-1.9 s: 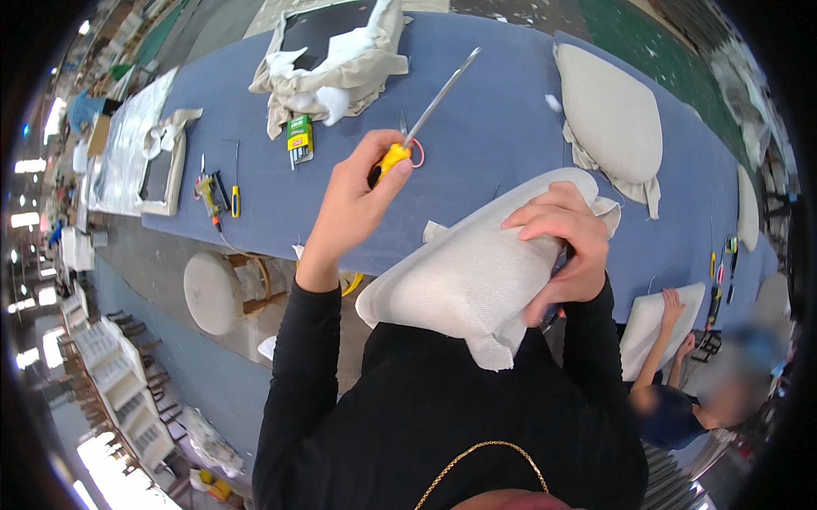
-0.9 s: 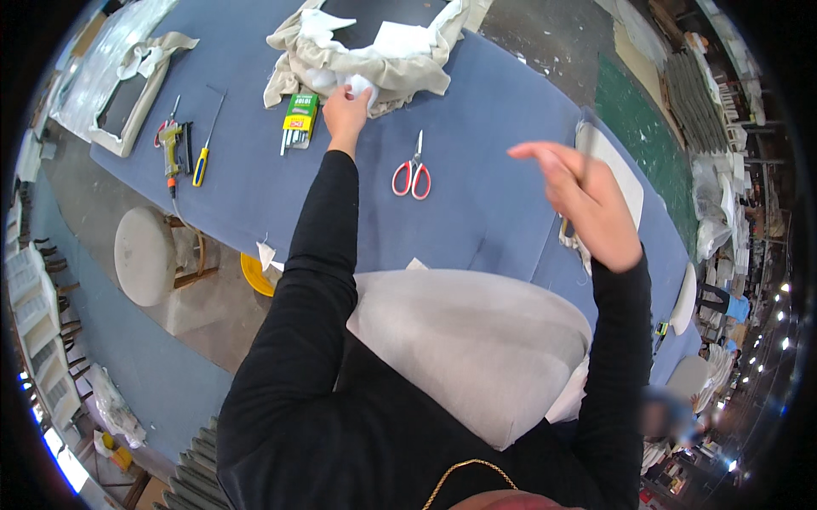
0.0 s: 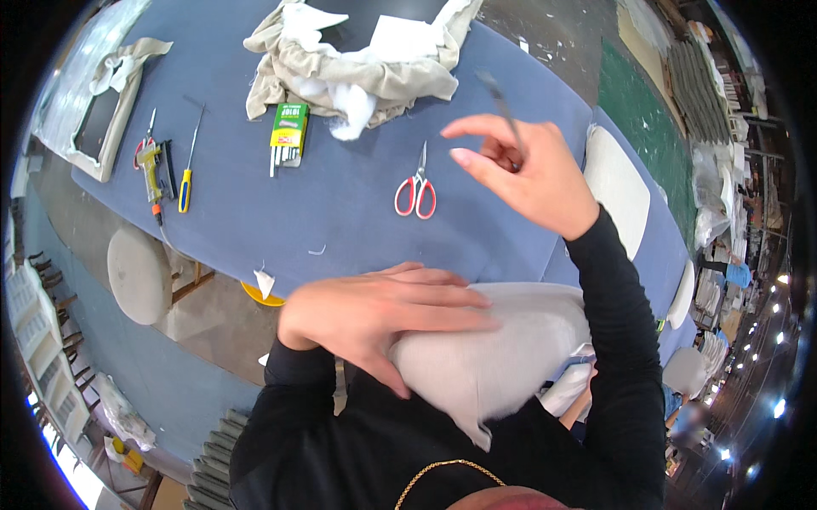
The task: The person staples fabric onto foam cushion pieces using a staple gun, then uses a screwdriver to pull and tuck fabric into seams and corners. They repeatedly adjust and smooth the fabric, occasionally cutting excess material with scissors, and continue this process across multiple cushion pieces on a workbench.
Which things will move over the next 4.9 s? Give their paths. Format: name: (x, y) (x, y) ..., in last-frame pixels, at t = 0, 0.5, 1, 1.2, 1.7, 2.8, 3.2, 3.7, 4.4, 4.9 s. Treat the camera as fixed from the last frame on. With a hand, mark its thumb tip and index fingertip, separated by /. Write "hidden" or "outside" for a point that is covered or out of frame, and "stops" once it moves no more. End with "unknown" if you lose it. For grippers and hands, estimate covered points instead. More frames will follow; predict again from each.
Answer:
yellow-handled flat screwdriver: (517, 143) (656, 232) (648, 302) (641, 332) (612, 409) (627, 388) (625, 389) (621, 382) (604, 401) (618, 371)
beige fabric-covered seat cushion: (492, 344) (518, 272) (518, 271) (513, 278) (486, 361) (543, 436) (543, 436) (549, 454) (573, 462) (573, 462)
small tuft of white stuffing: hidden hidden hidden hidden (603, 399) (602, 399) (581, 411) (624, 369) (595, 390) (632, 350)
left hand: (414, 366)/(484, 286) (464, 182)/(471, 174) (451, 341)/(441, 325) (460, 346)/(455, 336) (573, 410)/(595, 397) (599, 410)/(585, 398) (581, 413)/(574, 404) (542, 484)/(573, 449) (609, 404)/(605, 348) (596, 439)/(593, 417)
right hand: (464, 158)/(458, 138) (631, 238)/(620, 204) (642, 215)/(635, 190) (638, 218)/(640, 188) (565, 432)/(577, 397) (651, 367)/(644, 356) (644, 368)/(636, 356) (641, 363)/(621, 359) (580, 398)/(600, 380) (639, 349)/(642, 335)

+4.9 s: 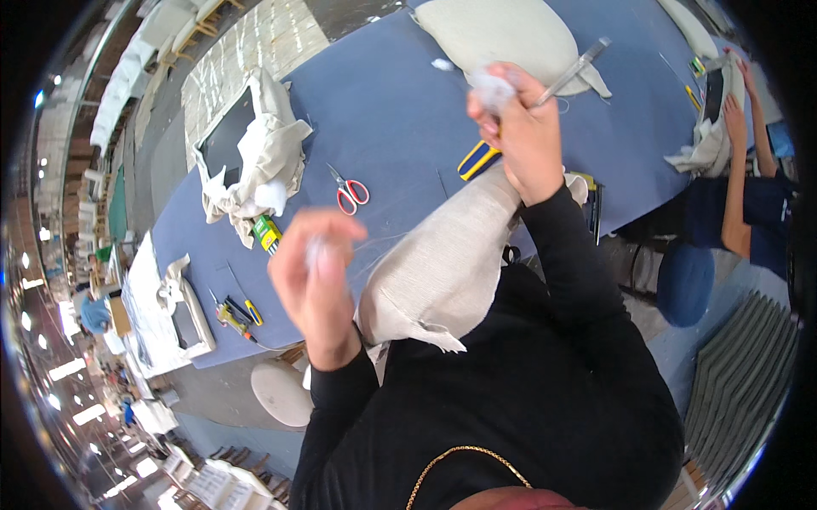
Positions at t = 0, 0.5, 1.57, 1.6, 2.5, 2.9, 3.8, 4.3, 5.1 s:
yellow-handled flat screwdriver: (521, 121) (473, 129) (504, 210) (498, 206) (527, 264) (503, 249) (516, 252) (523, 273) (573, 324)
beige fabric-covered seat cushion: (437, 265) (437, 265) (451, 232) (452, 239) (426, 225) (437, 224) (455, 237) (452, 236) (463, 304)
small tuft of white stuffing: (490, 89) (390, 143) hidden hidden (323, 172) (330, 195) (322, 210) (350, 296) (404, 317)
left hand: (347, 233)/(355, 214) (374, 155)/(372, 161) (390, 137)/(376, 146) (397, 138)/(382, 146) (369, 162)/(356, 156) (373, 186)/(363, 172) (368, 182)/(368, 182) (410, 326)/(412, 249) (443, 385)/(460, 251)
right hand: (486, 80)/(473, 69) (414, 104)/(412, 112) (433, 211)/(438, 185) (429, 204)/(440, 180) (528, 286)/(503, 233) (517, 274)/(504, 234) (526, 270)/(524, 242) (538, 286)/(533, 261) (571, 344)/(568, 305)

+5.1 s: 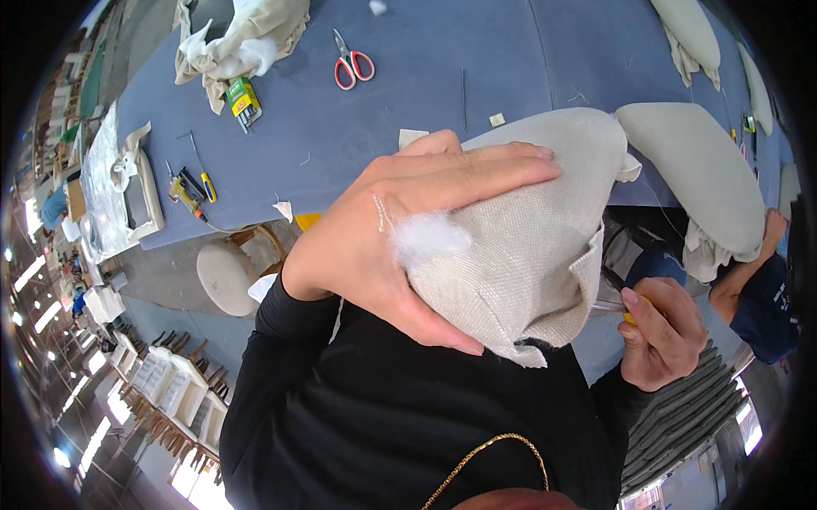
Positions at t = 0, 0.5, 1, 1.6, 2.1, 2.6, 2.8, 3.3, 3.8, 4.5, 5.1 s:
yellow-handled flat screwdriver: (620, 310) (614, 308) (613, 312) (611, 318) (612, 314) (611, 308) (612, 306) (624, 288) (628, 290) (701, 291) (740, 154)
beige fabric-covered seat cushion: (517, 242) (508, 239) (509, 247) (506, 246) (504, 251) (505, 251) (500, 247) (535, 242) (540, 239) (587, 249) (522, 228)
small tuft of white stuffing: (428, 237) (410, 230) (410, 240) (410, 242) (404, 250) (411, 249) (398, 241) (451, 244) (456, 250) (600, 239) (485, 223)
left hand: (454, 341)/(540, 171) (442, 321)/(523, 161) (428, 330)/(516, 170) (440, 331)/(520, 171) (439, 338)/(520, 185) (431, 334)/(519, 182) (429, 331)/(511, 179) (482, 317)/(540, 255) (494, 318)/(548, 257) (592, 308)/(659, 247) (504, 253)/(537, 167)
right hand: (607, 330)/(626, 288) (608, 325)/(620, 284) (610, 329)/(623, 292) (602, 336)/(621, 300) (602, 333)/(621, 293) (596, 326)/(614, 290) (607, 323)/(619, 290) (621, 303)/(630, 271) (625, 295)/(635, 272) (688, 303)/(653, 266) (697, 135)/(675, 116)

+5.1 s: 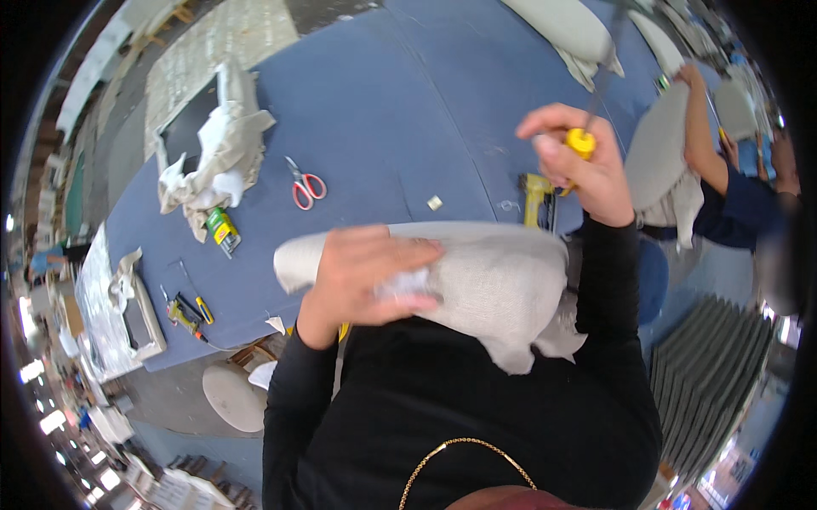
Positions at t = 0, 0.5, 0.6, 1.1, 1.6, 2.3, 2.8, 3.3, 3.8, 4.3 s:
yellow-handled flat screwdriver: (586, 127) (387, 97) (377, 108) (256, 107) (319, 132) (326, 119) (223, 163) (300, 147) (330, 149) (286, 180)
beige fabric-covered seat cushion: (453, 280) (417, 284) stops
small tuft of white stuffing: (406, 282) (350, 124) (361, 118) (415, 90) (481, 64) (409, 94) (424, 113) (383, 134) (373, 141) (491, 127)
left hand: (428, 298)/(430, 231) (346, 100)/(321, 66) (375, 109)/(361, 78) (306, 89)/(301, 79) (359, 135)/(363, 143) (358, 111)/(346, 118) (258, 143)/(260, 149) (341, 144)/(333, 138) (360, 133)/(359, 145) (301, 137)/(308, 136)
right hand: (537, 142)/(522, 139) (350, 136)/(357, 120) (355, 142)/(361, 118) (406, 98)/(399, 87) (489, 53)/(469, 47) (401, 119)/(404, 82) (406, 104)/(393, 104) (379, 153)/(365, 105) (377, 147)/(389, 152) (491, 111)/(463, 109)

